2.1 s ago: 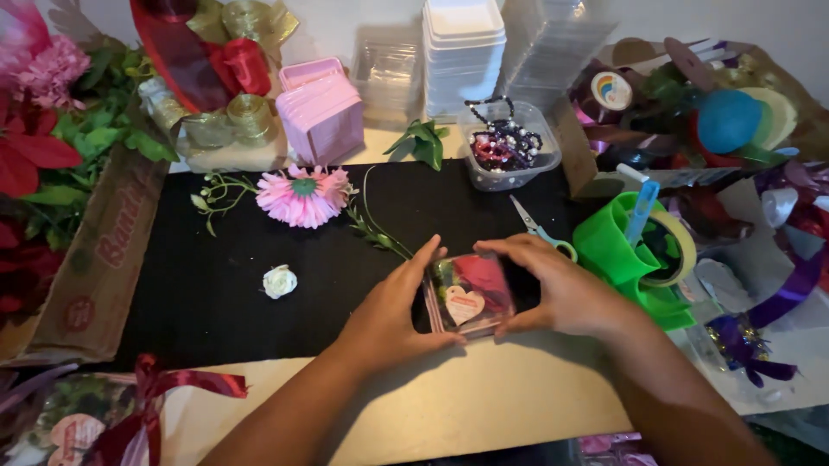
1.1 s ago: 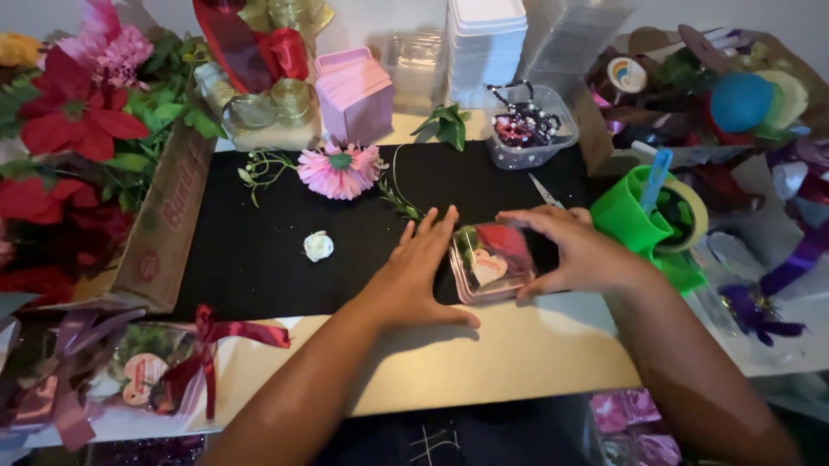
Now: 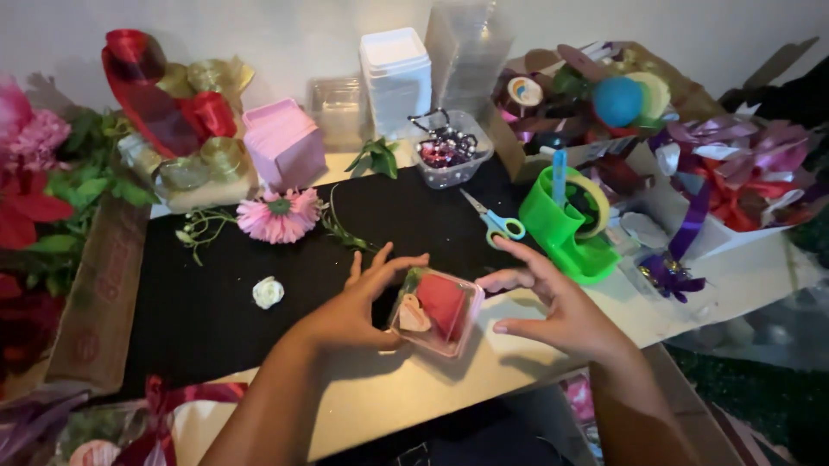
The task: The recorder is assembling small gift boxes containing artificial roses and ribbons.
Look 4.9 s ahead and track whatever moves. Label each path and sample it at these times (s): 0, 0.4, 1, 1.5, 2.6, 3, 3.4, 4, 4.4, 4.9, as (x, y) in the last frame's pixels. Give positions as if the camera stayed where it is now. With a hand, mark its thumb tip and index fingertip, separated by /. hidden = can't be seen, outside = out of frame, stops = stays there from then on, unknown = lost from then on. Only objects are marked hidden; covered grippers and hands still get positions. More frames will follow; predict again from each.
clear gift box with red rose and heart tag: (435, 312) (435, 288) (443, 297) (443, 296) (442, 296) (442, 295) (445, 295) (444, 288) (440, 284) (421, 280)
left hand: (400, 345)/(425, 266) (434, 341)/(402, 251) (425, 323)/(397, 260) (426, 317)/(400, 263) (426, 313)/(399, 260) (426, 315)/(398, 259) (433, 323)/(402, 252) (448, 324)/(415, 245) (446, 319)/(411, 240) (422, 324)/(391, 242)
right hand: (496, 336)/(493, 245) (627, 242)/(644, 221) (628, 242)/(627, 250) (651, 266)/(648, 269) (629, 240)/(659, 183) (649, 236)/(666, 192) (655, 266)/(677, 227) (642, 264)/(673, 221) (652, 271)/(679, 230) (513, 246)/(516, 184)

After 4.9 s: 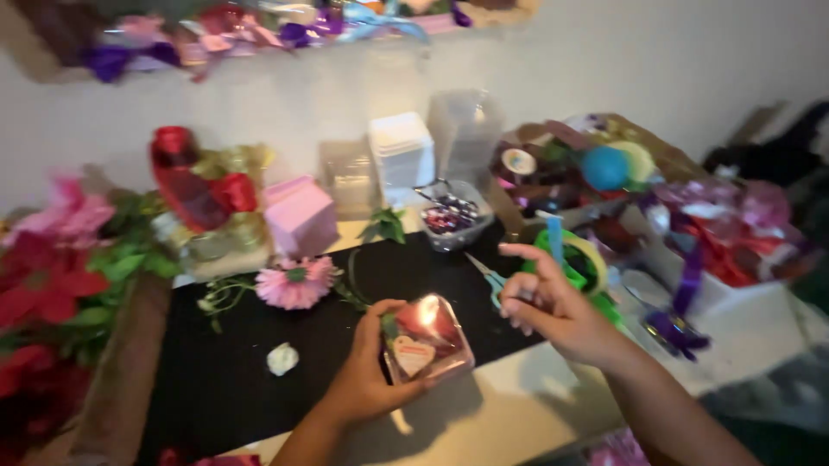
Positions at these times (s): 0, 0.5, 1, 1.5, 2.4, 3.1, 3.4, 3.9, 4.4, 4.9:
clear gift box with red rose and heart tag: (425, 340) (413, 340) (417, 339) (420, 338) (419, 343) (402, 329) (396, 323) (400, 328) (412, 331) (412, 331)
left hand: (428, 384)/(396, 304) (418, 383)/(387, 306) (423, 380)/(389, 305) (422, 382)/(389, 304) (422, 386)/(390, 308) (410, 367)/(373, 300) (408, 362)/(367, 298) (413, 363)/(371, 299) (419, 350)/(395, 294) (398, 340)/(393, 328)
right hand: (509, 305)/(507, 247) (450, 311)/(433, 261) (446, 323)/(437, 265) (462, 302)/(447, 249) (448, 329)/(432, 270) (446, 316)/(433, 260) (439, 311)/(438, 263) (435, 312)/(417, 296) (438, 319)/(426, 306) (429, 337)/(414, 316)

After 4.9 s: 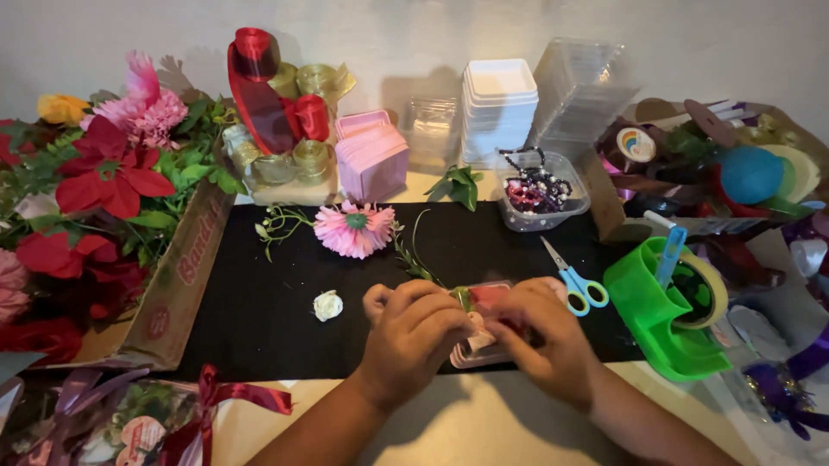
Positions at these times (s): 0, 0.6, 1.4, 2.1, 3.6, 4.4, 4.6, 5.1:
clear gift box with red rose and heart tag: (482, 325) (500, 306) (496, 304) (491, 306) (493, 306) (490, 338) (489, 344) (493, 346)
left hand: (467, 334)/(466, 322) (436, 296)/(428, 292) (451, 304)/(433, 298) (448, 300)/(431, 275) (450, 303)/(453, 287) (480, 382)/(461, 275) (483, 382)/(459, 271) (488, 391)/(469, 278)
right hand: (496, 335)/(487, 310) (512, 359)/(531, 230) (509, 358)/(544, 234) (501, 356)/(553, 239) (501, 355)/(555, 241) (511, 385)/(525, 250) (510, 385)/(514, 248) (538, 351)/(572, 236)

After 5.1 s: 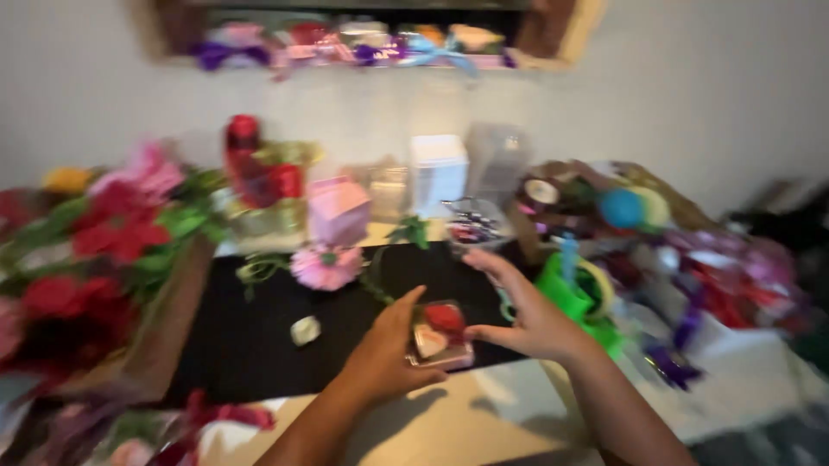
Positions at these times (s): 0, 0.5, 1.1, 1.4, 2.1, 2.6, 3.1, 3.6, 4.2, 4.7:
clear gift box with red rose and heart tag: (439, 335) (433, 341) (426, 348) (431, 357) (441, 364) (450, 371) stops
pink satin ribbon bow: hidden hidden hidden (718, 256) (614, 287) (502, 354) (494, 356) (464, 319) stops
left hand: (440, 380)/(418, 287) (437, 372)/(415, 286) (400, 331)/(397, 296) (405, 350)/(399, 302) (446, 361)/(438, 300) (485, 355)/(483, 353) (479, 350)/(476, 353) (443, 323)/(444, 324) (437, 317)/(437, 319) (438, 318)/(440, 321)
right hand: (472, 332)/(486, 241) (712, 306)/(723, 286) (721, 255)/(714, 243) (724, 236)/(733, 229) (610, 297)/(607, 288) (506, 362)/(509, 338) (507, 362)/(514, 353) (626, 322)/(620, 324) (644, 328)/(640, 335) (659, 347)/(655, 354)

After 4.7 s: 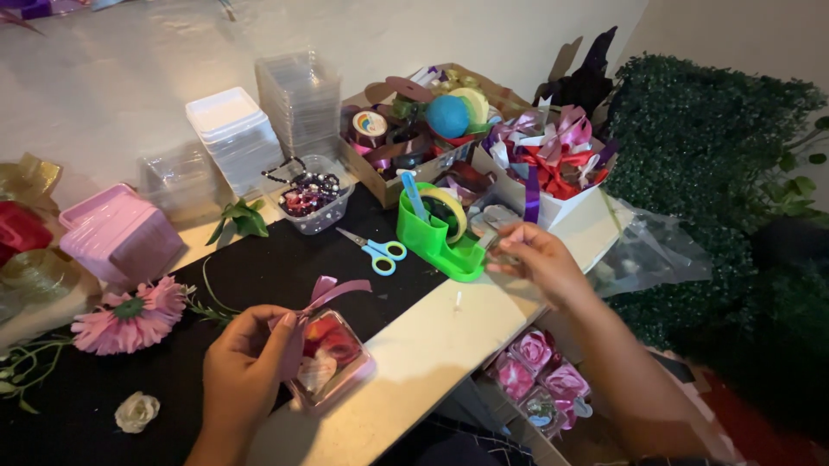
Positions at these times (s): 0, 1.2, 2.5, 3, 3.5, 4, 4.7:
pink satin ribbon bow: (315, 303) (314, 304) (303, 316) (308, 324) (311, 318) (320, 314) (323, 317)
left hand: (286, 319)/(293, 319) (290, 317)/(294, 317) (291, 332)/(292, 336) (289, 341)/(290, 335) (279, 319)/(264, 299) (316, 329)/(312, 313) (324, 336)/(320, 313)
right hand: (507, 240)/(506, 247) (506, 252)/(512, 255) (309, 326)/(342, 245) (324, 331)/(357, 234) (348, 308)/(343, 302) (343, 312)/(340, 306) (344, 314)/(342, 311)

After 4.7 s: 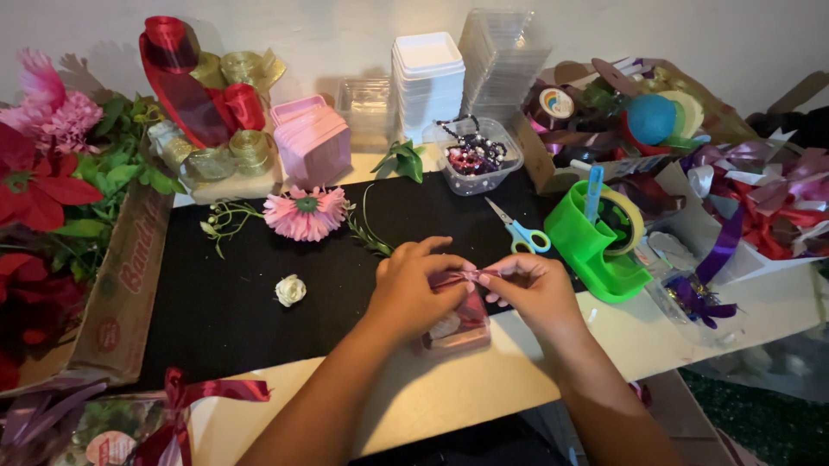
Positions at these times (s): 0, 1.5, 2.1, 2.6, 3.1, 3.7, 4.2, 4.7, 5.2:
clear gift box with red rose and heart tag: (457, 320) (457, 320) (470, 265) (207, 365) (31, 456) (41, 450) (70, 434) stops
pink satin ribbon bow: (469, 274) (451, 271) (457, 231) (180, 318) outside outside (61, 407) stops
left hand: (465, 293)/(466, 270) (423, 256)/(415, 224) (423, 379)/(418, 321) outside outside outside outside (362, 250)/(352, 198) (288, 97)/(295, 95)
right hand: (485, 280)/(483, 276) (484, 279)/(508, 216) (488, 223)/(488, 169) (226, 429)/(214, 300) outside outside (172, 438)/(144, 335) (369, 227)/(371, 190) (366, 233)/(375, 201)

